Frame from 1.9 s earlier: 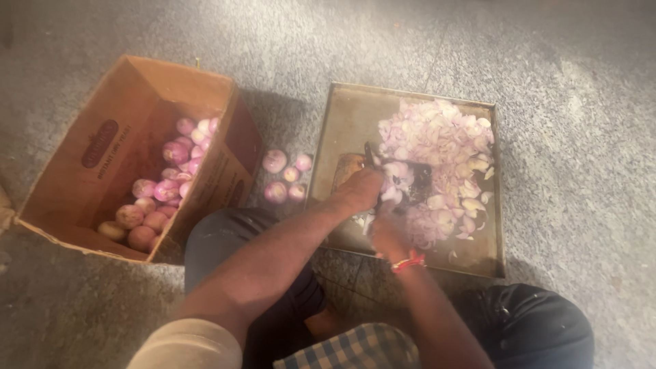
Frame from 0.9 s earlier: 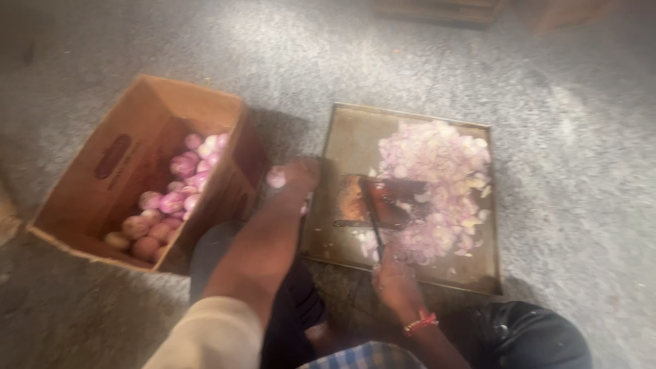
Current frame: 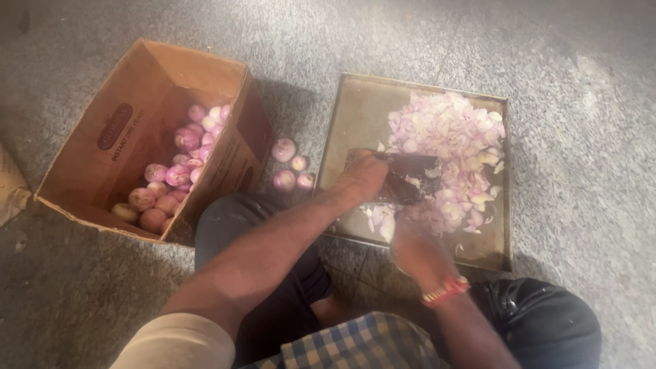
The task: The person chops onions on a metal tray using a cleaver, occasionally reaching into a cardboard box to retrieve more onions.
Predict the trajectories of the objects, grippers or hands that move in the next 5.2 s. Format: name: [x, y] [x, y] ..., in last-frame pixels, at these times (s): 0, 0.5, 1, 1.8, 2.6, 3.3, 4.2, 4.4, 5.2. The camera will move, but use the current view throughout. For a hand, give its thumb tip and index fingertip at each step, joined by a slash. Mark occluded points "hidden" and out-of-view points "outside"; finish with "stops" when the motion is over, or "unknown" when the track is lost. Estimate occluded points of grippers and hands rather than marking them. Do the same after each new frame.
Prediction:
dark-bladed cleaver: [396, 190] [380, 176] [376, 169] [382, 176] [381, 175] [379, 170] [378, 167] [375, 168] [436, 188]
small peeled red onion: [381, 179] [384, 177] [388, 174] [390, 186] [391, 179] [391, 180] [394, 170] [396, 173] hidden
left hand: [379, 176]/[382, 176] [380, 182]/[381, 181] [377, 181]/[378, 178] [379, 182]/[377, 180] [382, 174]/[384, 174] [379, 172]/[380, 171] [379, 174]/[380, 171] [381, 177]/[385, 171] [320, 161]/[319, 156]
right hand: [402, 231]/[408, 208] [385, 212]/[394, 196] [381, 212]/[391, 194] [382, 220]/[396, 204] [391, 211]/[401, 193] [387, 212]/[401, 190] [383, 213]/[395, 195] [383, 207]/[397, 190] [426, 224]/[441, 208]

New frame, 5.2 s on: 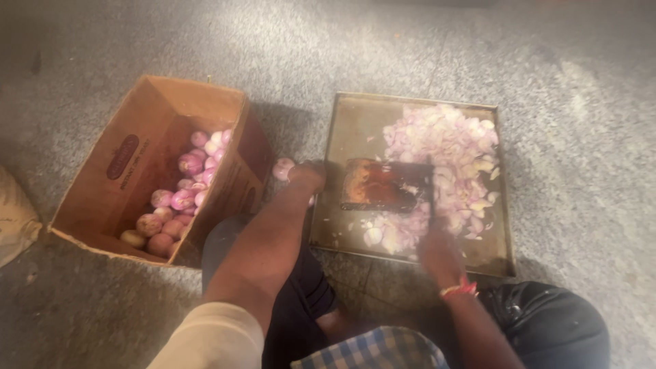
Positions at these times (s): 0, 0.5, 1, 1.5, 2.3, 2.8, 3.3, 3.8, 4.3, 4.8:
dark-bladed cleaver: [432, 195] [425, 207] [388, 194] [391, 187] [381, 177] [394, 188] [391, 183] [387, 182] [387, 175] [382, 179]
small pale peeled onion: [300, 179] [341, 161] [377, 190] [380, 185] [382, 181] [385, 187] [388, 188] [389, 187] [394, 181] [393, 183]
left hand: [318, 176]/[317, 171] [352, 160]/[359, 153] [374, 192]/[375, 182] [380, 185]/[384, 184] [381, 186]/[384, 179] [383, 180]/[383, 180] [383, 179]/[385, 181] [383, 180]/[385, 181] [387, 178]/[385, 179] [382, 182]/[383, 182]
right hand: [425, 231]/[438, 214] [416, 247]/[431, 230] [386, 247]/[405, 219] [395, 236]/[399, 219] [386, 216]/[392, 207] [401, 220]/[408, 208] [402, 216]/[407, 208] [395, 217]/[402, 208] [394, 215]/[402, 197] [390, 214]/[402, 193]

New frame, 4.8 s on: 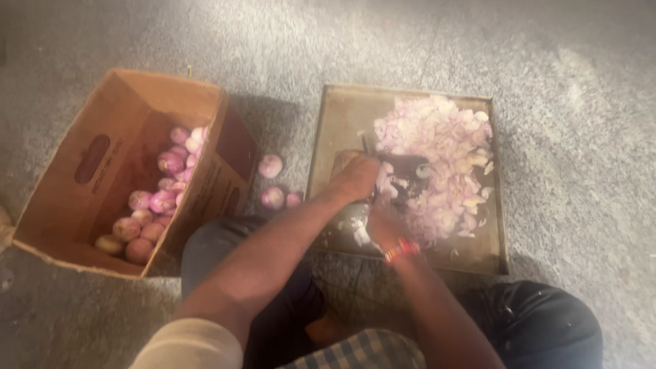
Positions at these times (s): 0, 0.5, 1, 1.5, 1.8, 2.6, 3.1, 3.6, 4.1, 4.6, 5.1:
dark-bladed cleaver: [371, 174] [373, 180] [372, 178] [429, 190] [414, 211] [386, 196] [385, 195] [373, 181] [372, 180] stops
large peeled pink onion: [270, 166] [270, 166] [270, 166] [270, 166] [270, 166] [362, 195] [366, 192] stops
left hand: [372, 177]/[373, 177] [370, 181]/[371, 181] [367, 177]/[371, 172] [350, 210]/[373, 157] [347, 195]/[348, 154] [375, 201]/[367, 182] [373, 189]/[371, 186] [369, 187]/[370, 185] [365, 185]/[367, 182] [361, 188]/[365, 180] [360, 180]/[368, 172]
right hand: [380, 210]/[392, 189] [380, 223]/[393, 200] [382, 218]/[390, 199] [424, 233]/[440, 215] [411, 242]/[427, 216] [385, 243]/[404, 218] [393, 225]/[397, 222] [384, 210]/[389, 207] [385, 219]/[392, 199] [383, 220]/[389, 201] [374, 216]/[383, 200]

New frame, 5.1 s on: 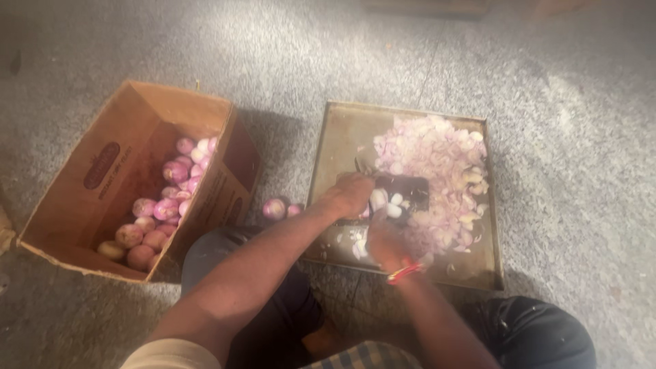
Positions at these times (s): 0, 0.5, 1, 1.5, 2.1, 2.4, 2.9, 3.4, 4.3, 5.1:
large peeled pink onion: [370, 201] [369, 201] [375, 198] [378, 197] [380, 197] [383, 198] [384, 198] [385, 194] [383, 194] [391, 195]
left hand: [361, 193]/[369, 185] [366, 188]/[373, 179] [367, 197]/[363, 192] [370, 190]/[375, 188] [371, 189]/[372, 190] [371, 189]/[374, 188] [373, 183]/[373, 187] [368, 185]/[367, 189] [371, 178]/[373, 180] [380, 181]/[383, 184]
right hand: [374, 228]/[383, 213] [370, 230]/[381, 213] [393, 233]/[399, 231] [384, 220]/[390, 205] [378, 226]/[386, 213] [379, 234]/[385, 216] [378, 226]/[386, 210] [382, 234]/[391, 221] [388, 230]/[393, 217] [385, 234]/[392, 224]

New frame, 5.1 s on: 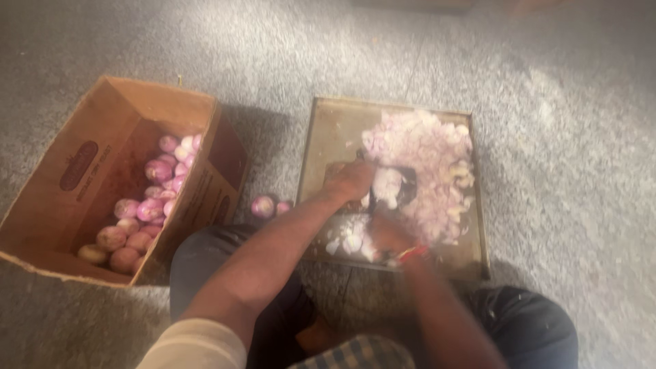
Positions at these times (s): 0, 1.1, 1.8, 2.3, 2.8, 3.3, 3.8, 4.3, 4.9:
dark-bladed cleaver: [369, 187] [371, 192] [368, 183] [416, 193] [410, 224] [378, 219] [366, 210] [370, 202] [357, 191]
peeled purple onion: [262, 207] [262, 207] [262, 207] [262, 207] [262, 207] [305, 180] [350, 207] [349, 197] [349, 197]
left hand: [368, 172]/[370, 175] [364, 177]/[372, 172] [355, 163]/[360, 158] [344, 217]/[370, 160] [296, 204]/[299, 163] [312, 172]/[314, 162] [350, 204]/[353, 185] [358, 199]/[357, 193] [350, 195]/[352, 197]
right hand: [374, 225]/[380, 214] [370, 221]/[376, 204] [375, 226]/[383, 216] [415, 234]/[429, 218] [401, 261]/[419, 232] [377, 252]/[391, 227] [366, 252]/[384, 225] [383, 238]/[384, 224] [368, 223]/[373, 206]

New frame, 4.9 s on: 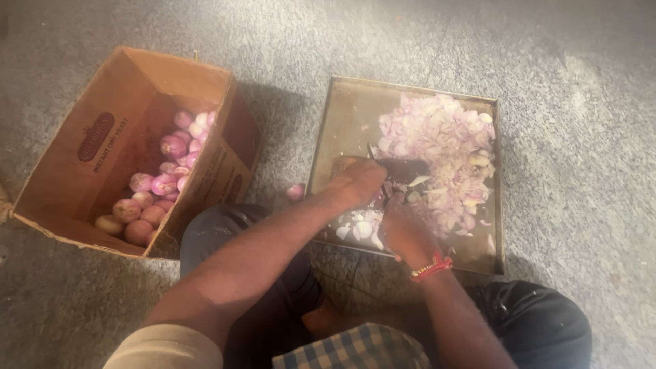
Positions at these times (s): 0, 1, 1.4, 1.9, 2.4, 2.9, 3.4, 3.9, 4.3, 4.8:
dark-bladed cleaver: [381, 181] [372, 182] [384, 168] [393, 185] [380, 180] [385, 185] [379, 180] stops
peeled purple onion: [377, 184] [381, 188] [375, 187] [379, 183] [384, 183] [385, 180] [388, 180] [388, 182] [386, 179] [394, 176]
left hand: [375, 185]/[376, 187] [377, 190]/[376, 191] [372, 190]/[377, 172] [384, 181]/[389, 187] [384, 185]/[385, 189] [374, 184]/[387, 179] [377, 186]/[383, 185] [374, 188]/[389, 172] [373, 186]/[382, 182] [383, 176]/[382, 181]
right hand: [392, 214]/[397, 198] [379, 201]/[390, 191] [389, 220]/[401, 200] [398, 225]/[401, 219] [392, 210]/[398, 189] [393, 219]/[400, 198] [389, 217]/[400, 196] [381, 216]/[395, 194] [384, 212]/[398, 194] [385, 214]/[394, 203]

